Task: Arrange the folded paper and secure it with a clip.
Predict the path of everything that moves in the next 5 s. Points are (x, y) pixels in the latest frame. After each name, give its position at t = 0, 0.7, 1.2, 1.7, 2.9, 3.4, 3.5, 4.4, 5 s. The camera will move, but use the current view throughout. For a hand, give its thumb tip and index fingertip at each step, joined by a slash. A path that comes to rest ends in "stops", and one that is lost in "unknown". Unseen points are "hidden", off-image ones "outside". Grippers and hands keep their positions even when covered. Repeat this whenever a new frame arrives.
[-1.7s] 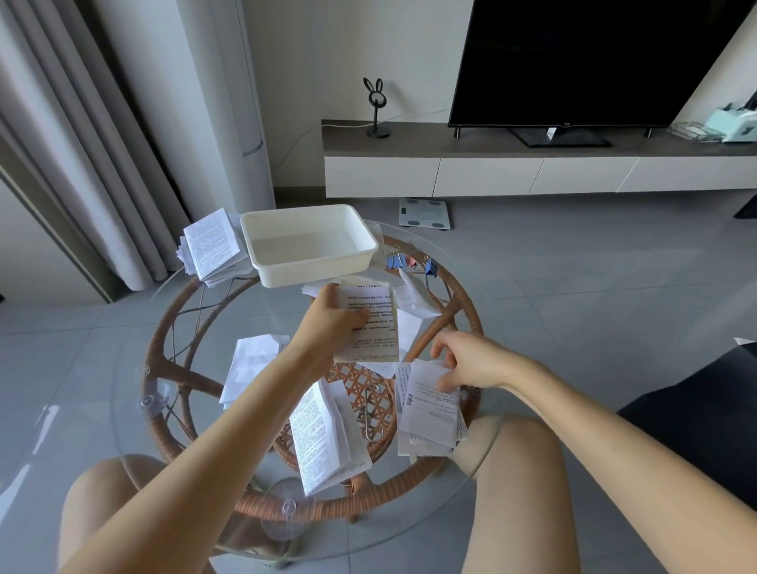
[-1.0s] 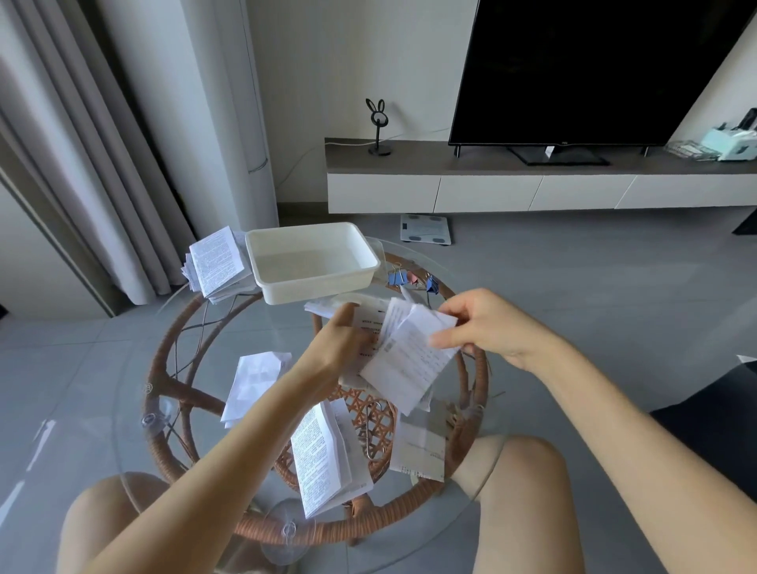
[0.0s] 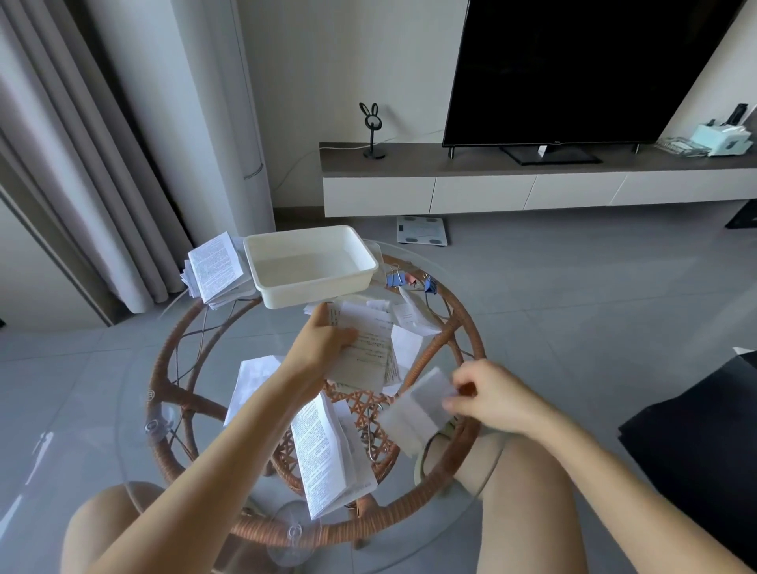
stack of small folded papers: (361, 348) (405, 367) (453, 400) (461, 407) (314, 299) (314, 331) (328, 334) (325, 327) (286, 334)
folded greyish paper: (419, 411) (443, 379) hidden hidden hidden hidden hidden hidden hidden
creased printed leaflet: (416, 312) (416, 312) (416, 312) (416, 312) (411, 313) (406, 287) (407, 271) (346, 321) (281, 340)
left hand: (350, 335)/(354, 315) (419, 309)/(418, 334) (430, 434)/(414, 368) (448, 380)/(434, 369) (298, 277)/(298, 278) (300, 309)/(303, 310) (312, 311)/(317, 312) (320, 310)/(319, 311) (273, 311)/(277, 315)
right hand: (440, 403)/(465, 408) (442, 368)/(439, 331) (458, 419)/(457, 395) (453, 423)/(458, 411) (421, 329)/(418, 302) (430, 292)/(425, 290) (407, 292)/(405, 280) (350, 331)/(344, 327) (363, 311)/(375, 285)

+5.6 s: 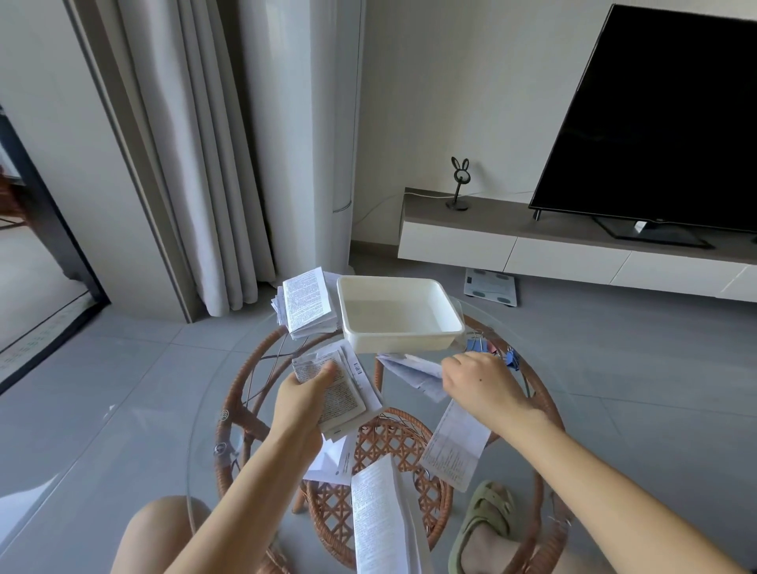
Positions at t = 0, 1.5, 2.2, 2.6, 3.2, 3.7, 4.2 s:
stack of small folded papers: (342, 388) (366, 385) (355, 385) (258, 384) (263, 409) (322, 423) (340, 414)
creased printed leaflet: (335, 388) (357, 391) hidden hidden hidden hidden hidden
small folded off-white paper: (421, 366) (515, 378) (354, 392) (249, 387) (257, 408) (310, 420) (327, 413)
half-open printed leaflet: (412, 376) (420, 423) stops
folded white paper bundle: (331, 459) (331, 459) (328, 449) (327, 445) (337, 396) (390, 428) (422, 380)
left hand: (335, 363)/(338, 363) (354, 364)/(359, 367) (330, 352)/(349, 371) (235, 342)/(241, 368) (242, 368)/(254, 390) (316, 370)/(337, 384) (324, 368)/(347, 379)
right hand: (473, 401)/(464, 392) (542, 374)/(540, 385) (383, 386)/(387, 412) (333, 439)/(346, 399) (349, 398)/(346, 380) (386, 417)/(363, 393) (422, 361)/(415, 325)

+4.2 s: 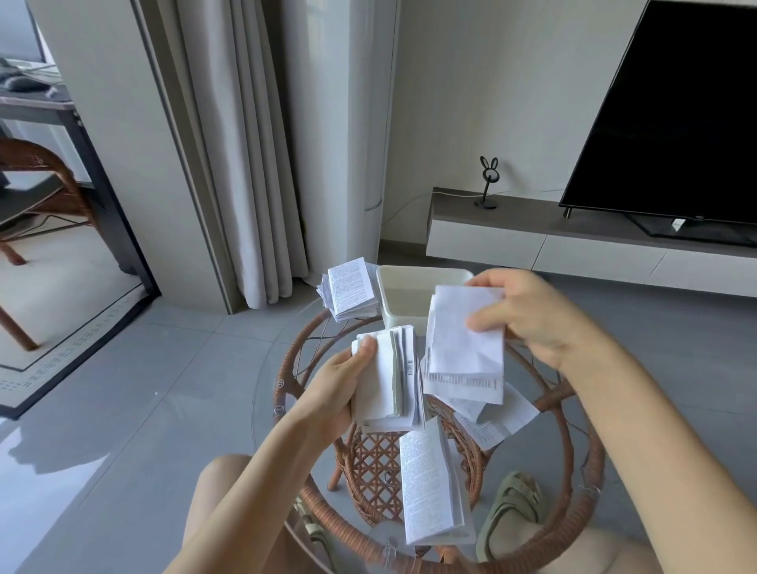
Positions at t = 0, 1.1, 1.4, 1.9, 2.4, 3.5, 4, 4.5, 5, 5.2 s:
stack of small folded papers: (388, 379) (399, 374) (397, 378) (406, 375) (413, 374) (380, 408) (400, 390) (428, 381) (438, 366) (441, 364)
folded white paper bundle: (465, 343) (453, 369) (453, 378) (440, 380) (436, 387) hidden hidden hidden hidden hidden
folded white receipt-like slip: (502, 418) (502, 418) (502, 418) (502, 418) (502, 418) (502, 418) (555, 390) (503, 369) (517, 367) (511, 360)
left hand: (374, 337)/(392, 350) (383, 341)/(411, 351) (383, 346)/(413, 358) (380, 337)/(407, 347) (385, 331)/(409, 343) (369, 366)/(375, 383) (389, 346)/(396, 363) (414, 339)/(432, 353) (411, 346)/(434, 347) (413, 345)/(439, 348)
right hand: (463, 329)/(458, 297) (465, 337)/(457, 316) (464, 336)/(455, 318) (435, 338)/(435, 318) (429, 315)/(421, 317) (516, 411)/(537, 393) (573, 389)/(575, 393) (507, 338)/(517, 378) (533, 349)/(523, 374) (526, 340)/(522, 368)

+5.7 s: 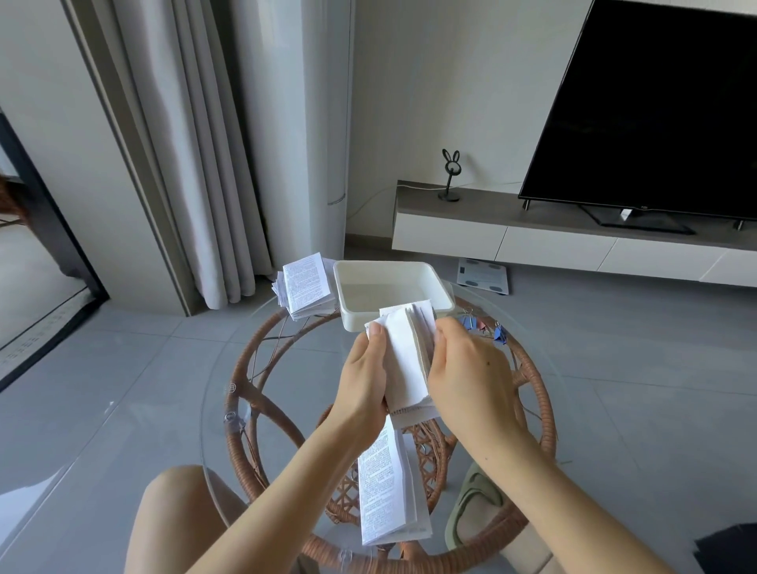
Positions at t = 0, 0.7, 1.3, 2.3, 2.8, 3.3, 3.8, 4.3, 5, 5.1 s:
stack of small folded papers: (407, 359) (369, 335) (331, 360) (370, 317) (406, 354) (415, 328) (439, 368) (408, 406) (391, 428) (394, 429)
blue binder clip: (499, 334) (499, 334) (499, 334) (499, 334) (499, 334) (480, 330) (454, 325) (416, 355) (446, 357) (440, 366)
left hand: (378, 321)/(407, 324) (363, 307)/(366, 310) (305, 322)/(322, 335) (342, 326)/(339, 349) (397, 316)/(396, 334) (404, 299)/(405, 311) (443, 334)/(447, 348) (410, 365)/(418, 373) (406, 380)/(409, 382) (411, 379)/(414, 382)
right hand: (434, 338)/(432, 346) (377, 343)/(396, 293) (333, 365)/(333, 356) (351, 330)/(347, 314) (411, 314)/(417, 330) (485, 319)/(500, 322) (461, 326)/(452, 327) (433, 343)/(418, 370) (460, 352)/(456, 368) (453, 359)/(454, 380)

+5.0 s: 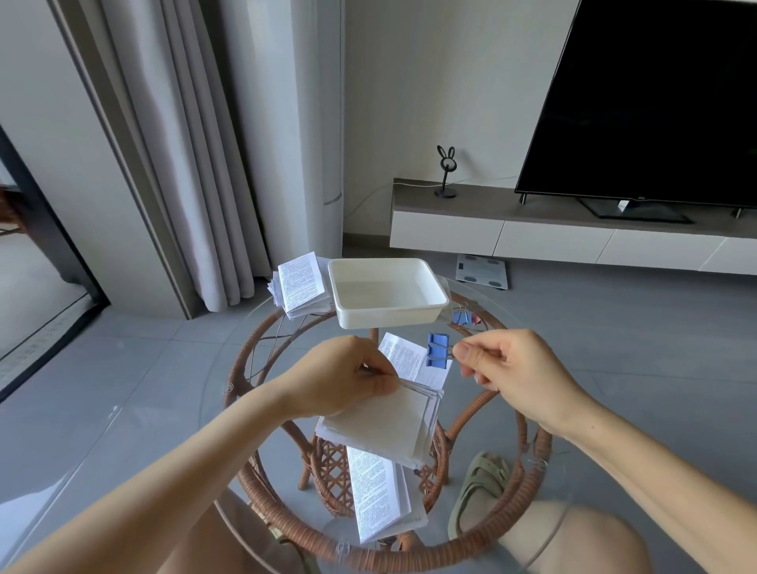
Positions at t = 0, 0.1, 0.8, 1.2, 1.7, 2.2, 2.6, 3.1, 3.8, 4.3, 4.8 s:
stack of small folded papers: (384, 421) (387, 423) (395, 442) (399, 443) (418, 402) (397, 314) (406, 271) (401, 299) (395, 293) (399, 293) (403, 294)
blue binder clip: (438, 350) (432, 359) (429, 395) (440, 422) (455, 380) (433, 306) (431, 254) (403, 286) (402, 282) (402, 282) (409, 277)
thick pile of printed leaflets: (300, 284) (300, 284) (300, 284) (300, 284) (300, 284) (300, 284) (300, 284) (300, 284) (305, 281) (309, 291) (313, 304)
left hand: (399, 374)/(403, 376) (404, 373)/(407, 376) (418, 387)/(416, 391) (425, 395)/(424, 395) (436, 367)/(433, 347) (395, 321)/(384, 312) (354, 284)/(346, 277) (313, 294)/(320, 286) (288, 271)/(284, 299) (317, 274)/(298, 258) (316, 302)/(302, 288)
right hand: (451, 344)/(448, 360) (444, 351)/(447, 373) (432, 373)/(468, 398) (433, 399)/(465, 411) (439, 363)/(426, 363) (427, 323)/(423, 326) (438, 268)/(437, 276) (423, 283)/(418, 287) (321, 268)/(329, 281) (322, 307)/(339, 283) (369, 300)/(361, 281)

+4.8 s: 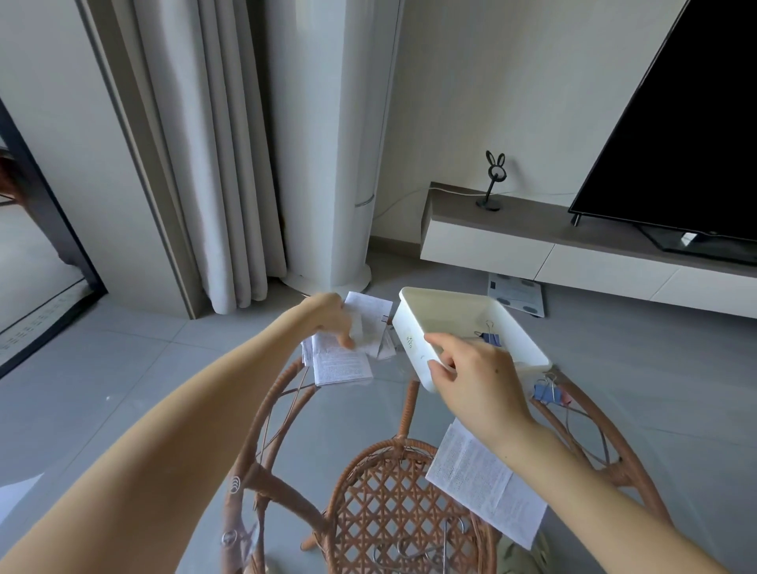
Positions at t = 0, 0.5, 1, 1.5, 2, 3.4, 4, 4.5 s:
blue binder clip: (490, 340) (499, 349) (504, 356) stops
white plastic tray: (470, 338) (471, 352) (474, 361) stops
thick pile of printed leaflets: (345, 343) (334, 372) (306, 456) (346, 571) outside outside outside outside
long folded printed leaflets: outside outside outside outside (377, 510) (481, 449) (354, 446) (553, 539)
left hand: (352, 348)/(334, 324) (340, 371)/(315, 346) (322, 459)/(303, 427) (356, 541)/(269, 468) (305, 526)/(297, 524) (337, 501)/(297, 398) (344, 493)/(337, 459) outside/(545, 521)
right hand: (435, 370)/(426, 343) (421, 405)/(410, 381) (432, 465)/(440, 444) outside (396, 573)/(405, 565) (495, 479)/(498, 458) (361, 474)/(379, 450) outside

